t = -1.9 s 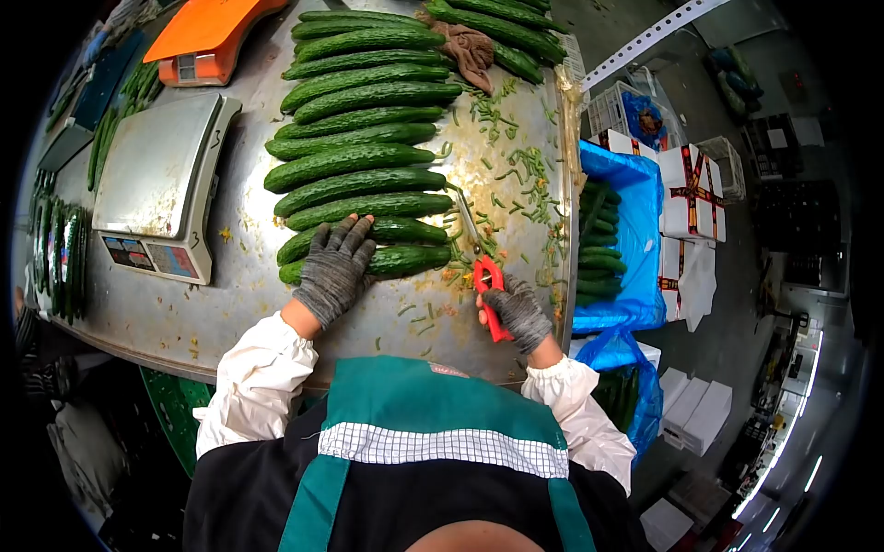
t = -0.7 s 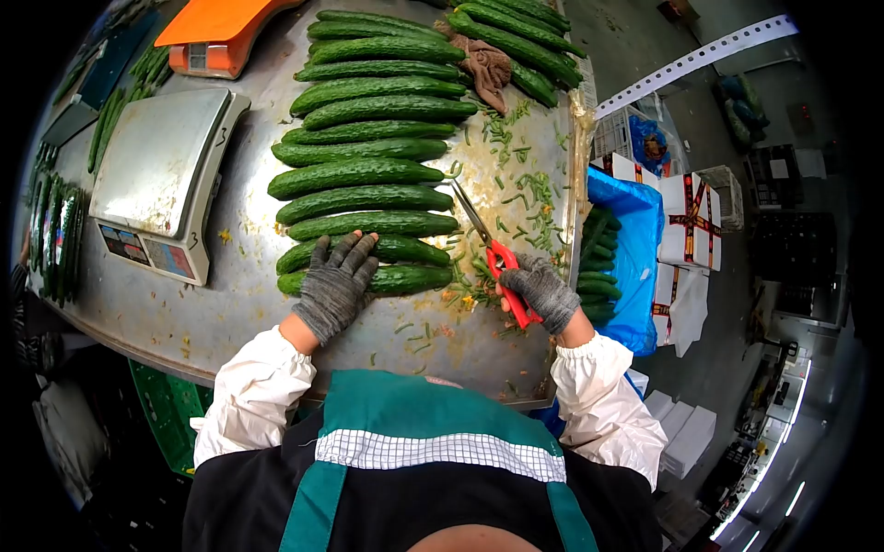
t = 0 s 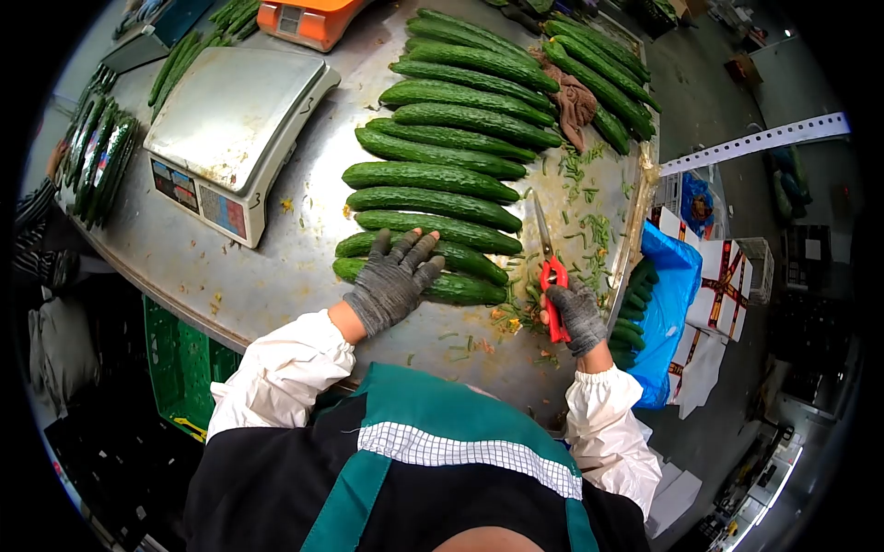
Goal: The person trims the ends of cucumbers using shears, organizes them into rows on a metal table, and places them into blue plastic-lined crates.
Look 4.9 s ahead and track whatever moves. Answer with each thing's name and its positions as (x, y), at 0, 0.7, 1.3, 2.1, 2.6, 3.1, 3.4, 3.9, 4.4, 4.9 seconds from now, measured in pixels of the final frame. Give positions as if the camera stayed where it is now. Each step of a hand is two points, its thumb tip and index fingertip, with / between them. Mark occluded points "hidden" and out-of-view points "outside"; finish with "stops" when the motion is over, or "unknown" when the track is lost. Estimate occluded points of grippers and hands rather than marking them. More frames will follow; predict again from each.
red-handled shears: (550, 262) (549, 318) (551, 320) (558, 323) (558, 330) (530, 354) (518, 349) (521, 343) stops
row of green cucumbers: (431, 241) (431, 238) (441, 201) (443, 154) (443, 128) (457, 138) (447, 126) (452, 137) stops
left hand: (419, 296)/(440, 261) (411, 263)/(432, 241) (418, 204)/(433, 179) (416, 147)/(434, 127) (418, 121)/(433, 104) (416, 147)/(463, 110) (413, 129)/(452, 96) (638, 426)/(658, 425) (545, 492)/(551, 485) (533, 479)/(535, 465)
right hand: (549, 287)/(545, 278) (529, 345)/(559, 324) (529, 347)/(558, 329) (537, 353)/(560, 335) (534, 357)/(562, 339) (519, 391)/(552, 368) (517, 394)/(535, 380) (514, 387)/(545, 372) (546, 538)/(546, 538) (571, 503)/(576, 501)

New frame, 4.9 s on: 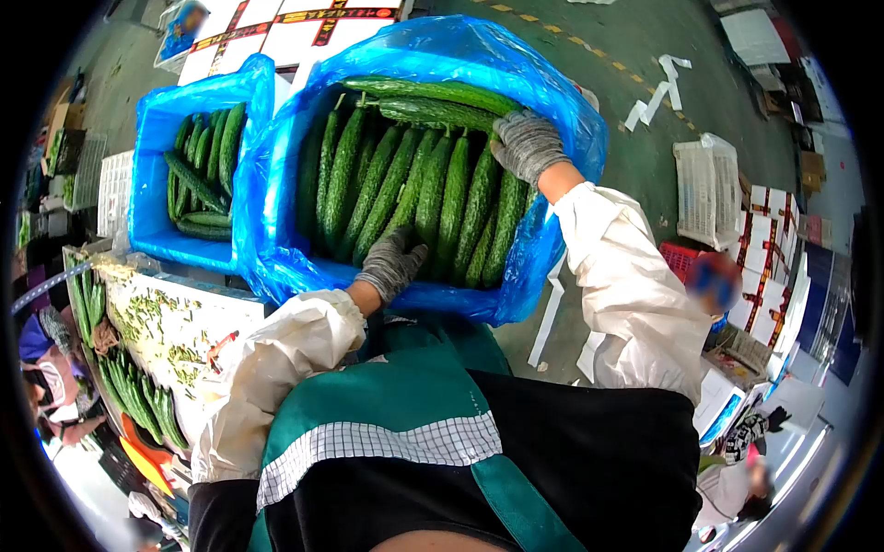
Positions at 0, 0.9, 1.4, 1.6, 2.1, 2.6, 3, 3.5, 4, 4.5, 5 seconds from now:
bunch of four cucumbers: (467, 204) (458, 186) (465, 194) (462, 193) (460, 203) (456, 198) (415, 186) (184, 326) (203, 408) (205, 408) (196, 414)
left hand: (422, 246)/(410, 233) (456, 218)/(417, 210) (448, 215)/(443, 199) (449, 215)/(441, 196) (433, 222)/(439, 197) (443, 208)/(444, 195) (376, 207)/(402, 181) (171, 376)/(178, 338) (187, 451)/(183, 428) (187, 424)/(190, 415) (222, 430)/(177, 417)
right hand: (497, 147)/(501, 128) (476, 147)/(507, 114) (466, 144)/(491, 116) (473, 137)/(497, 116) (453, 147)/(492, 134) (441, 139)/(459, 120) (401, 100)/(415, 86) (128, 283)/(136, 265) (166, 374)/(172, 368) (163, 388)/(169, 387) (227, 384)/(205, 359)

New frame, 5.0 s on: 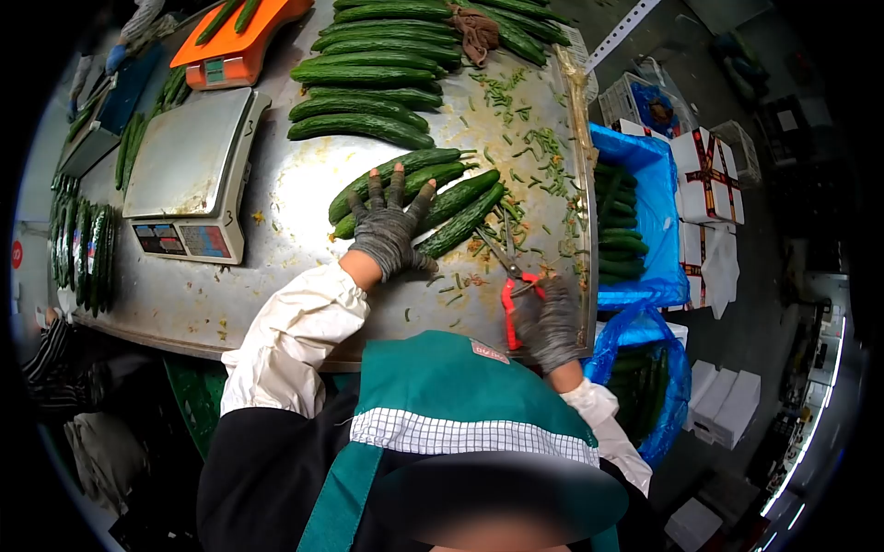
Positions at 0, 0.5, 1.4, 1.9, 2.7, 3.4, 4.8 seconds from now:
red-handled shears: (514, 277) (517, 282) (546, 257) (544, 250) (544, 237) (545, 219) (520, 194)
left hand: (431, 271)/(432, 182) (419, 252)/(425, 191) stops
right hand: (518, 305)/(540, 276) (510, 322)/(537, 290) (558, 275)/(552, 273) (558, 267)/(552, 265) (558, 254)/(555, 256) (556, 238)/(556, 238) (528, 195)/(530, 208)

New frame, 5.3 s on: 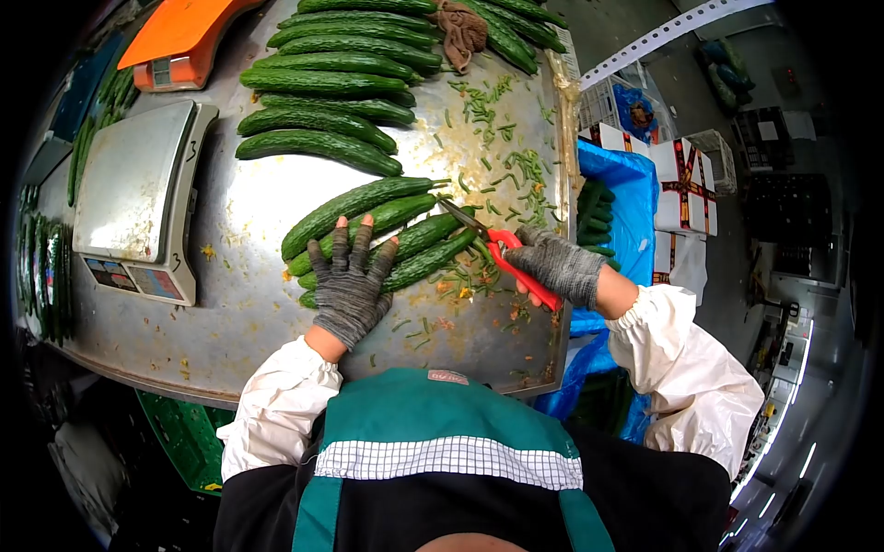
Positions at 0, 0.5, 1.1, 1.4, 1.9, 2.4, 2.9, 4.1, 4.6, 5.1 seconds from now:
red-handled shears: (497, 241) (502, 246) (512, 248) (537, 245) (535, 263) (520, 271) (471, 250) (520, 313) (509, 308) (509, 308)
bunch of four cucumbers: (383, 235) (383, 235) (383, 235) (383, 235) (383, 235) (383, 235) (382, 234) (378, 243) (385, 251) (412, 258)
right hand: (508, 252)/(512, 260) (516, 261)/(516, 264) (530, 279)/(529, 271) (533, 281)/(529, 264) (536, 288)/(522, 279) (528, 295)/(512, 289) (479, 273)/(477, 268) (502, 345)/(525, 326) (417, 291)/(405, 285) (424, 259)/(396, 254)

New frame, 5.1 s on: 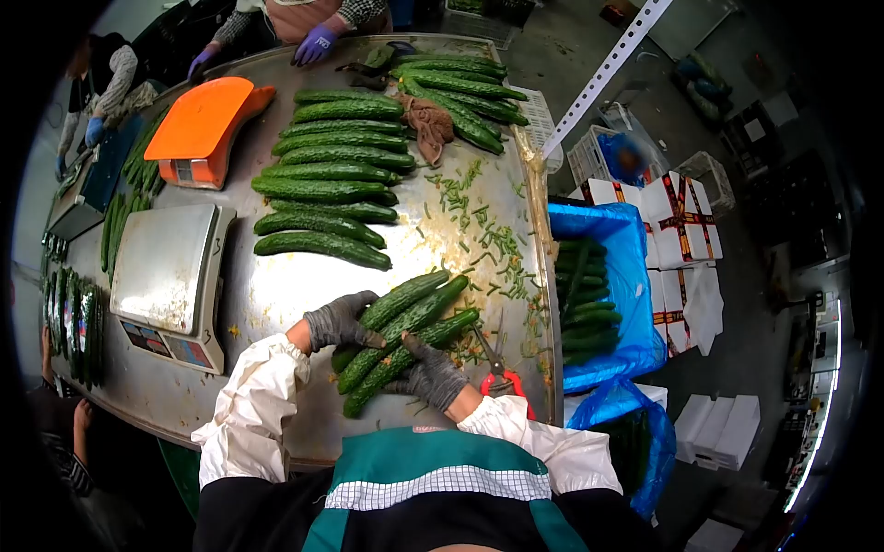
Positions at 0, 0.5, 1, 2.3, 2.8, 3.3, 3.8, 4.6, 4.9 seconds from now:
bunch of four cucumbers: (403, 335) (477, 168) (483, 156) (473, 168) stops
left hand: (387, 344)/(387, 308) (484, 159)/(475, 129) (474, 164)/(465, 115) (569, 441)/(600, 420) (571, 479)/(584, 465) (588, 463)/(591, 451) (558, 478)/(566, 454) (577, 435)/(588, 410) (591, 434)/(593, 406)
right hand: (407, 335)/(389, 333) (488, 151)/(463, 157) (479, 156)/(440, 167) (643, 513)/(636, 503) (605, 528)/(598, 522) (620, 487)/(608, 481) (620, 489)/(616, 476) (585, 462)/(572, 462) (589, 456)/(576, 457)

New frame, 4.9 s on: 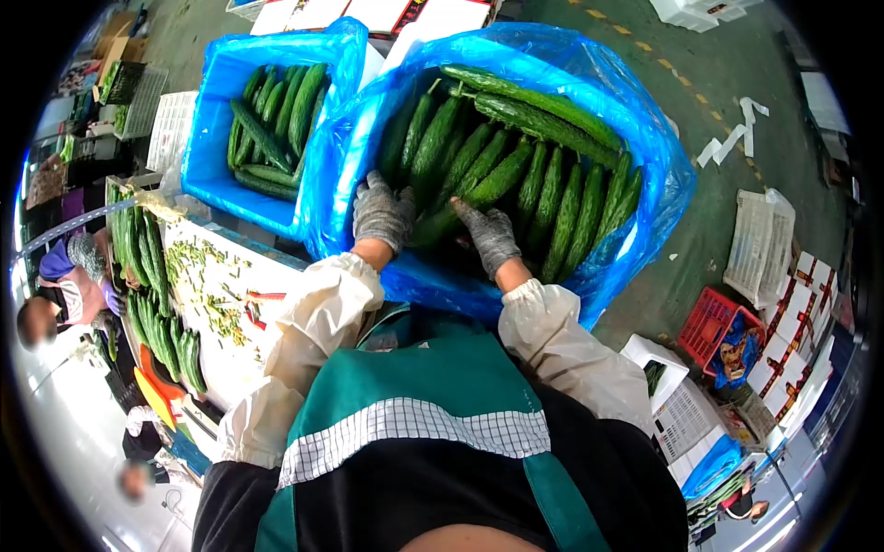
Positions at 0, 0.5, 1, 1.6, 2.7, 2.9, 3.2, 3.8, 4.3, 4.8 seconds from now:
bunch of dark green cucumbers: (449, 172) (458, 166) (453, 163) (454, 167) (463, 157) (452, 161) (455, 165) (459, 167) (468, 179) (448, 213)
left hand: (407, 190)/(368, 170) (422, 185)/(369, 171) (421, 197)/(375, 172) (423, 185)/(383, 163) (446, 178)/(407, 148) (425, 169)/(389, 147) (423, 171)/(412, 154) (442, 192)/(402, 160) (450, 208)/(419, 167) (392, 274)/(367, 218)
right hand: (454, 201)/(459, 212) (468, 187)/(456, 191) (458, 183)/(453, 185) (440, 229)/(440, 206) (454, 194)/(438, 191) (462, 184)/(433, 182) (466, 183)/(437, 182) (475, 186)/(443, 181) (459, 204)/(442, 195) (446, 272)/(444, 241)

